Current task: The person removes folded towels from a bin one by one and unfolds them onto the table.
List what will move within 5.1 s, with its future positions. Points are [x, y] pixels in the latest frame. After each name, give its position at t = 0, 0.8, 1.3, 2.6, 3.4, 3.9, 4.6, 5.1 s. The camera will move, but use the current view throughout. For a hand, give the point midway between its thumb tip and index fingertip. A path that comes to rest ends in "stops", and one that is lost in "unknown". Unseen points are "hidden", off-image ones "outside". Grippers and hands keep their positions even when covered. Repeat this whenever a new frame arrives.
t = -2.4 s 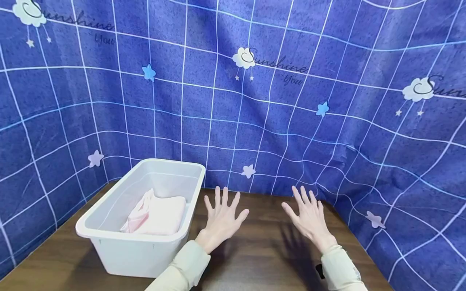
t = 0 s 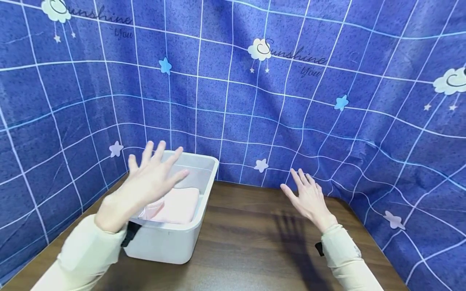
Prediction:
left hand: [181, 159] [141, 172] [135, 178] [132, 180] stops
right hand: [282, 177] [278, 177] [269, 176] [199, 147] [148, 167] [142, 189] [142, 214] [143, 216]

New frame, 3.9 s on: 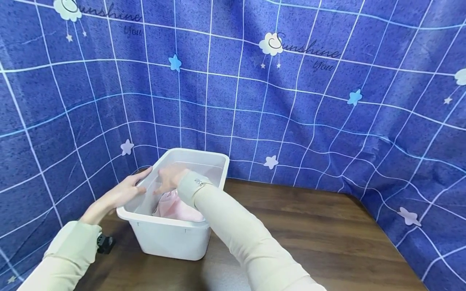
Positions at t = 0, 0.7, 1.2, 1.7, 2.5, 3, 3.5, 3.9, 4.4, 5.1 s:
pale pink towel: [177, 207] [177, 207] [177, 207] [177, 214] [177, 214] [188, 208] [198, 202] [193, 192] [195, 178] [212, 159]
right hand: [155, 187] [155, 211] stops

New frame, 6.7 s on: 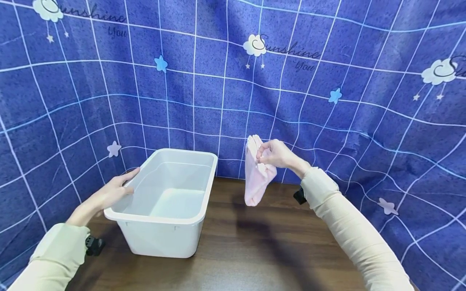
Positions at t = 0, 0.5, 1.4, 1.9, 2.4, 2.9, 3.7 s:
pale pink towel: [258, 173] [267, 189] [269, 205] [260, 210] [256, 213] [251, 212] [244, 211]
right hand: [254, 161] [263, 178] [260, 194] [246, 199] [239, 203] [231, 208] [221, 207]

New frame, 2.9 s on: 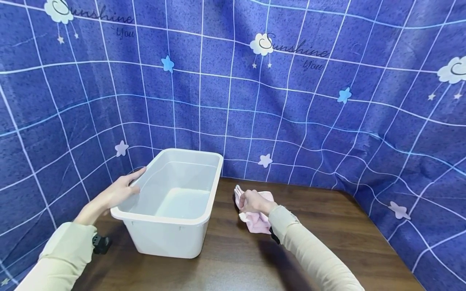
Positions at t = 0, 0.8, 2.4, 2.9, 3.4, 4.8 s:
pale pink towel: [256, 213] [250, 212] [255, 213] [254, 211] [254, 210] [264, 208]
left hand: [138, 179] [144, 175] [239, 191] [233, 206] [230, 212] [240, 231]
right hand: [237, 209] [227, 207] [235, 206] [229, 211] [231, 215] [274, 177]

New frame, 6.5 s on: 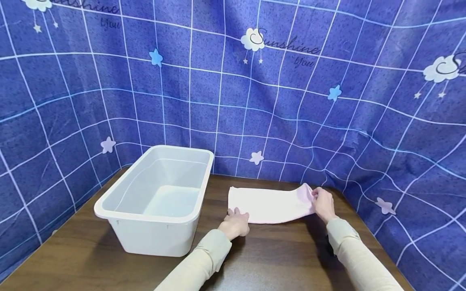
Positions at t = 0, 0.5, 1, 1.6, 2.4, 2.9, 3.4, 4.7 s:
pale pink towel: [272, 205] [274, 206] [275, 206] [277, 206] [284, 208] [283, 218] [281, 228] [281, 231]
left hand: [240, 223] [238, 218] [241, 213] [246, 202] [250, 206] [243, 227] [233, 256] [252, 261]
right hand: [309, 196] [307, 198] [305, 203] [307, 193] [319, 191] [334, 221] [345, 255] [295, 204]

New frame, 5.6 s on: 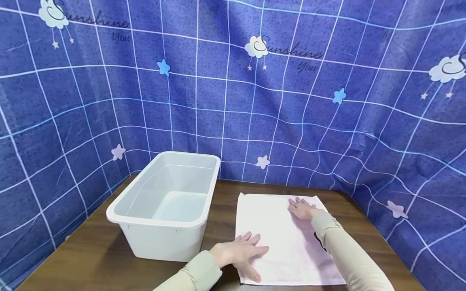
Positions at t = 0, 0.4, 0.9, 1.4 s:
right hand: [285, 202] [277, 204] [243, 199] unknown

